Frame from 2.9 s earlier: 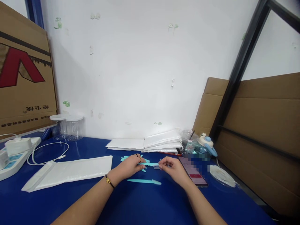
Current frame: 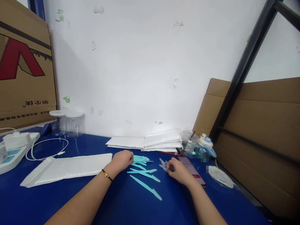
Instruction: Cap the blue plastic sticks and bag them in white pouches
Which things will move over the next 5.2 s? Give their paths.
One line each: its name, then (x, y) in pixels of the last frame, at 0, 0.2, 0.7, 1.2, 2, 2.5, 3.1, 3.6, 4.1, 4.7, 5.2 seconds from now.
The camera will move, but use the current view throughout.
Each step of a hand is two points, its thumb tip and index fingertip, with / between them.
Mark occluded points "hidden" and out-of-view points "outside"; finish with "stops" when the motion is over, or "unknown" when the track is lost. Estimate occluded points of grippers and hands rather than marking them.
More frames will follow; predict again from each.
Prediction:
blue plastic stick: (136, 159) (145, 158) (150, 159) (150, 160) (151, 176) stops
blue plastic stick: hidden hidden hidden hidden hidden hidden (139, 159) (141, 160) (147, 172) (139, 181) (139, 181)
small clear cap: hidden hidden hidden hidden hidden (161, 161) (154, 162) (154, 163) (153, 173) (152, 180) (152, 180)
left hand: (131, 161)/(131, 163) (133, 158)/(134, 161) (137, 159)/(138, 162) (137, 157)/(137, 160) (128, 161)/(130, 161) (131, 163)/(135, 164) (136, 158)/(137, 160) (139, 160)/(138, 162) (143, 170)/(143, 170) (134, 162)/(134, 163) (140, 159)/(139, 162)
right hand: (169, 170)/(168, 170) (166, 165)/(166, 166) (163, 164)/(163, 166) (164, 162)/(166, 164) (166, 167)/(164, 166) (163, 167)/(162, 169) (157, 164)/(156, 164) (157, 165)/(156, 165) (158, 170)/(156, 170) (172, 171)/(170, 171) (164, 168)/(164, 168)

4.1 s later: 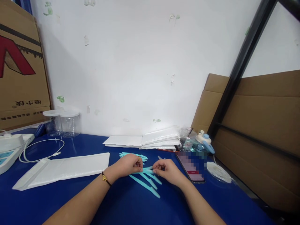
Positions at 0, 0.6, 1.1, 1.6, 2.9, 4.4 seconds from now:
blue plastic stick: (145, 170) (137, 180) stops
blue plastic stick: hidden hidden (142, 157) (147, 162) hidden hidden
small clear cap: (151, 171) (150, 178) (150, 178) (150, 178) hidden hidden
left hand: (141, 168)/(141, 169) (132, 161)/(132, 162) (138, 158)/(137, 160) (141, 160)/(140, 163) (138, 160)/(137, 162) (128, 158)/(130, 157)
right hand: (156, 168)/(154, 168) (170, 168)/(169, 168) (162, 166)/(162, 166) (158, 165)/(157, 166) (162, 166)/(161, 166) (173, 164)/(169, 163)

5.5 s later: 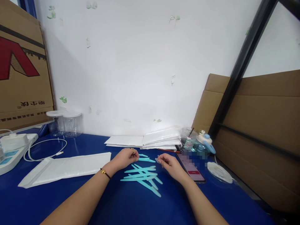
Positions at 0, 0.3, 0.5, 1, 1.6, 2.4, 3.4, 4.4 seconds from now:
blue plastic stick: (145, 160) (146, 163) (148, 160) (149, 159) (145, 168) hidden hidden hidden
blue plastic stick: hidden hidden hidden hidden hidden (145, 151) (148, 160) hidden
blue plastic stick: hidden hidden hidden hidden hidden (137, 154) (137, 154) (143, 156)
left hand: (138, 159)/(138, 160) (139, 160)/(139, 161) (139, 158)/(138, 160) (141, 159)/(140, 160) (141, 162)/(140, 162) (139, 152)/(138, 157) (145, 160)/(142, 167) (136, 155)/(135, 157)
right hand: (159, 161)/(158, 162) (158, 162)/(157, 164) (159, 159)/(158, 160) (160, 157)/(160, 157) (168, 153)/(166, 153) (163, 155)/(162, 155) (159, 160)/(156, 160) (161, 160)/(159, 161)

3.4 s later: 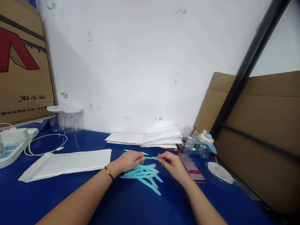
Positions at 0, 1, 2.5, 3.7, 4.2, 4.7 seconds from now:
bunch of blue plastic sticks: (142, 174) (142, 174) (149, 181) outside hidden hidden
blue plastic stick: (137, 152) (144, 154) hidden hidden hidden hidden
left hand: (146, 158)/(143, 165) (136, 152)/(136, 154) (143, 185)/(146, 178) outside outside/(126, 188) (86, 176)/(94, 157)
right hand: (160, 158)/(157, 158) (161, 158)/(159, 159) (156, 186)/(150, 179) outside/(134, 213) unknown

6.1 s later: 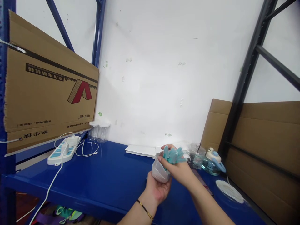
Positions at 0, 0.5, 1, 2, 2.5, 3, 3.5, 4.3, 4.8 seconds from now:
white padded pouch: (161, 169) (164, 168) (168, 164) (159, 136) (169, 146) stops
white padded pouch: (141, 150) (141, 150) (141, 150) (141, 150) (141, 150) (137, 147) (150, 161) (147, 145) (125, 147)
bunch of blue plastic sticks: hidden (175, 148) (186, 138) hidden hidden hidden hidden hidden hidden
left hand: (159, 166)/(163, 162) (155, 167)/(162, 168) (151, 168)/(159, 171) (135, 145)/(141, 147) (127, 147)/(128, 146) (128, 147)/(127, 150) (143, 147)/(135, 142) (150, 128)/(142, 120) (139, 153)/(141, 135)

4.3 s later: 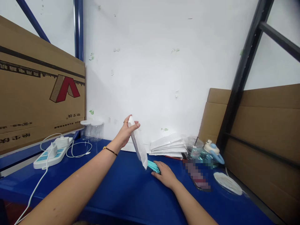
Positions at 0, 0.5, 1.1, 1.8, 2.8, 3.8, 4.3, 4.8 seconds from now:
white padded pouch: (138, 142) (116, 146) (104, 157) stops
bunch of blue plastic sticks: (153, 166) (147, 169) (150, 173) stops
blue plastic stick: hidden hidden hidden hidden hidden (156, 174) (155, 165) (146, 159)
left hand: (140, 124)/(132, 115) (131, 151)/(133, 132) (145, 166)/(144, 163) (145, 163)/(145, 165) (141, 157)/(143, 159) (140, 160)/(140, 160) (150, 161)/(149, 166) (145, 160)/(146, 159)
right hand: (153, 173)/(154, 161) (154, 175)/(153, 166) (165, 166)/(162, 167) (159, 169)/(160, 171) (158, 160)/(157, 158) (164, 168)/(164, 167) (163, 165)/(163, 166) (162, 168)/(163, 168)

